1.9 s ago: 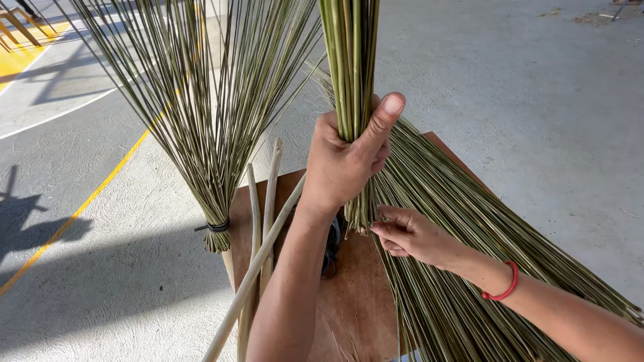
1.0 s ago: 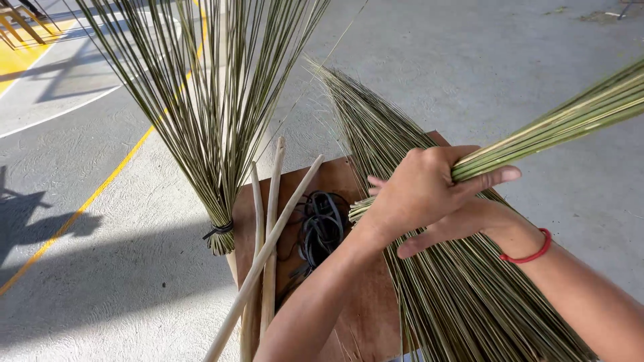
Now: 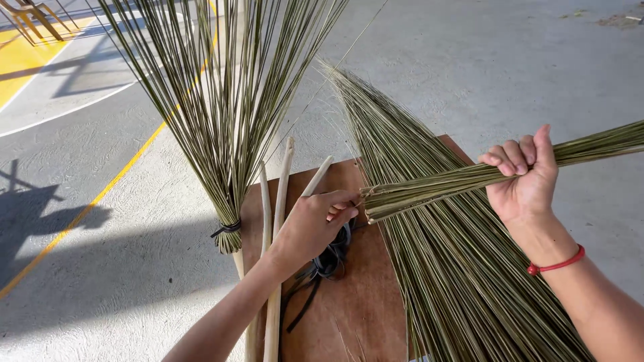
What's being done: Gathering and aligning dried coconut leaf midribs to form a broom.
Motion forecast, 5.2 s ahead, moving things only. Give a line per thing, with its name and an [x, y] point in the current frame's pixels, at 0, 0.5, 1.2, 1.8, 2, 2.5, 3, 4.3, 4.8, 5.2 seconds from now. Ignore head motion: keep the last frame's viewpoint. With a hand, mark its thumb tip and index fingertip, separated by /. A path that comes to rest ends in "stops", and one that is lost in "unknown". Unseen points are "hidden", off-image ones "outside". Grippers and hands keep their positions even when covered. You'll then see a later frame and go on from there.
thick untied bundle of coconut midribs: [498, 172] [496, 166] [494, 158] [494, 158] [493, 159] [490, 145] [488, 155] [492, 151] [488, 157] [486, 152]
left hand: [354, 211]/[356, 195] [362, 219]/[362, 209] [350, 218]/[359, 220] [347, 228]/[345, 221] [343, 227]/[339, 228] [360, 255]/[367, 253] [331, 217]/[333, 211] [334, 231]/[328, 234] [313, 221]/[322, 219] [315, 243]/[325, 228]
right hand: [553, 124]/[534, 164] [537, 116]/[524, 160] [551, 100]/[532, 151] [534, 105]/[516, 146] [528, 104]/[514, 147] [482, 120]/[483, 158] [499, 116]/[489, 151] [509, 115]/[487, 164] [526, 105]/[495, 157] [510, 106]/[490, 153]

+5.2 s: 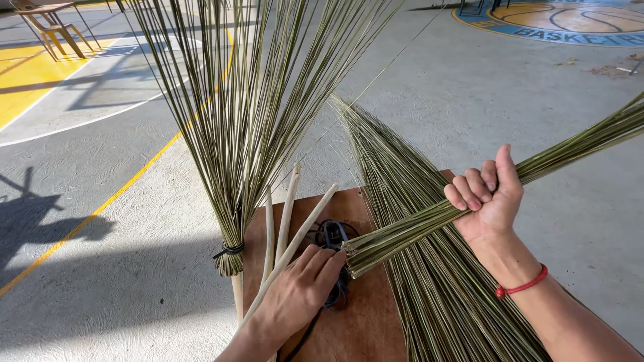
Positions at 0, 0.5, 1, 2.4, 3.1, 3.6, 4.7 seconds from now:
thick untied bundle of coconut midribs: [493, 187] [504, 173] [495, 176] [487, 170] [463, 162] [377, 152] [377, 152]
left hand: [328, 265]/[339, 251] [350, 276]/[355, 271] [334, 262]/[330, 259] [428, 298]/[407, 301] [413, 275]/[409, 292] [399, 230]/[385, 263] [399, 234]/[383, 260]
right hand: [515, 147]/[497, 189] [515, 138]/[499, 182] [499, 143]/[488, 186] [422, 209]/[420, 222] [476, 173]/[472, 173] [441, 224]/[458, 229] unknown

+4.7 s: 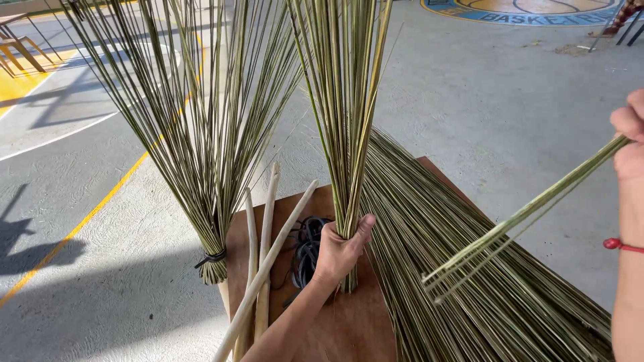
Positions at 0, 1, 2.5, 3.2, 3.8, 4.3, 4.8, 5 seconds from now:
thick untied bundle of coconut midribs: [345, 141] [377, 132] [347, 143] [349, 146] [350, 144] [350, 140] [344, 144] [347, 145]
small bunch of coconut midribs: hidden hidden hidden [441, 230] [438, 232] [572, 140] [480, 148] [443, 151]
left hand: [373, 219]/[359, 246] [392, 237]/[381, 240] [374, 230]/[364, 247] [377, 228]/[368, 243] [378, 227]/[366, 245] [377, 225]/[366, 242] [373, 224]/[363, 239] [372, 229]/[368, 232]

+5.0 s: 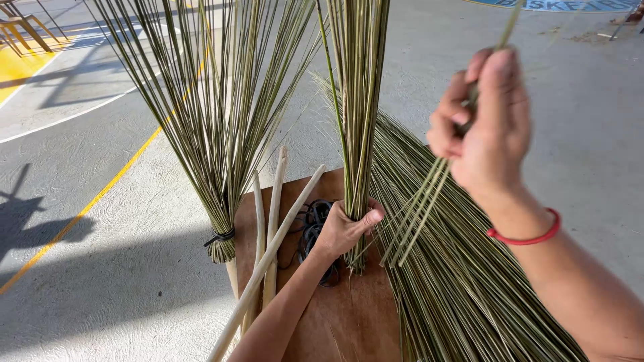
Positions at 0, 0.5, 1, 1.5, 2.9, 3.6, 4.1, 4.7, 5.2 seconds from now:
thick untied bundle of coconut midribs: [358, 131] [354, 134] [391, 142] [362, 137] stops
small bunch of coconut midribs: [458, 136] [389, 124] hidden hidden hidden hidden hidden hidden hidden
left hand: [380, 216]/[375, 219] [385, 231]/[379, 226] [391, 240]/[379, 230] [386, 223]/[371, 238] [388, 223]/[374, 238] [389, 221]/[376, 234] stops
right hand: [511, 61]/[477, 89] [358, 186]/[383, 137] [350, 193]/[351, 187] [477, 170]/[481, 174] [478, 200]/[483, 199] [439, 203]/[448, 202] [419, 186]/[423, 201] [445, 180]/[448, 182] [434, 187]/[457, 192]

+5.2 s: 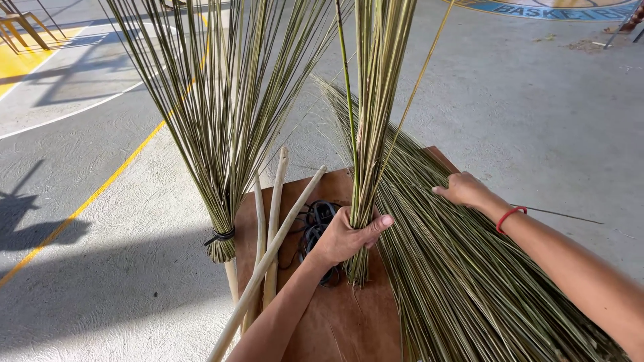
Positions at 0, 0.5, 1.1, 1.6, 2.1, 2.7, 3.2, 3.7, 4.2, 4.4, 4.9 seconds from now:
thick untied bundle of coconut midribs: [371, 136] [377, 136] [378, 136] [377, 135] [379, 131] [375, 133] [374, 136] [373, 131] [370, 129] [394, 132] [443, 144]
small bunch of coconut midribs: hidden hidden hidden hidden [462, 218] [461, 211] [468, 214] [497, 166] [426, 144] [432, 142] hidden
left hand: [392, 221]/[379, 233] [392, 220]/[380, 231] [391, 220]/[380, 232] [393, 219]/[380, 233] [392, 218]/[379, 232] [393, 216]/[380, 230] [392, 216]/[379, 229] [391, 212]/[380, 226] [387, 249]/[382, 227] [395, 244]/[395, 232] [415, 256]/[406, 255]
right hand: [435, 190]/[457, 195] [446, 198]/[457, 196] [451, 202]/[455, 199] [425, 219]/[445, 225] [433, 188]/[441, 169] [442, 175]/[435, 170] [436, 170]/[434, 181] [504, 149]/[484, 164] [404, 205]/[389, 202] [400, 207]/[391, 192] [388, 177]/[386, 174]

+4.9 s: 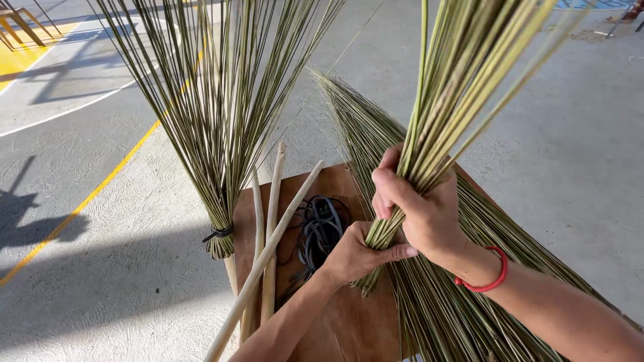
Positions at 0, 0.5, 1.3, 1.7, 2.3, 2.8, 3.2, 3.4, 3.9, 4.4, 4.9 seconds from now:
thick untied bundle of coconut midribs: [435, 141] [390, 142] [347, 142] [343, 141] [346, 139] [348, 139] stops
small bunch of coconut midribs: hidden hidden hidden hidden hidden hidden hidden hidden [495, 211] [490, 209] [483, 167]
left hand: [408, 254]/[400, 253] [393, 249]/[386, 232] [374, 223]/[361, 243] [370, 224]/[358, 241] [370, 224]/[361, 240] [372, 224]/[363, 239] [371, 225]/[362, 238] [372, 224]/[362, 238] stops
right hand: [378, 177]/[376, 174] [344, 199]/[357, 209] [450, 201]/[468, 205] [471, 181]/[475, 182] [467, 192]/[474, 200] [467, 187]/[477, 184] [468, 183]/[473, 182] [463, 184]/[468, 192] [462, 179]/[464, 193] [450, 160]/[451, 176] [494, 142]/[477, 174]

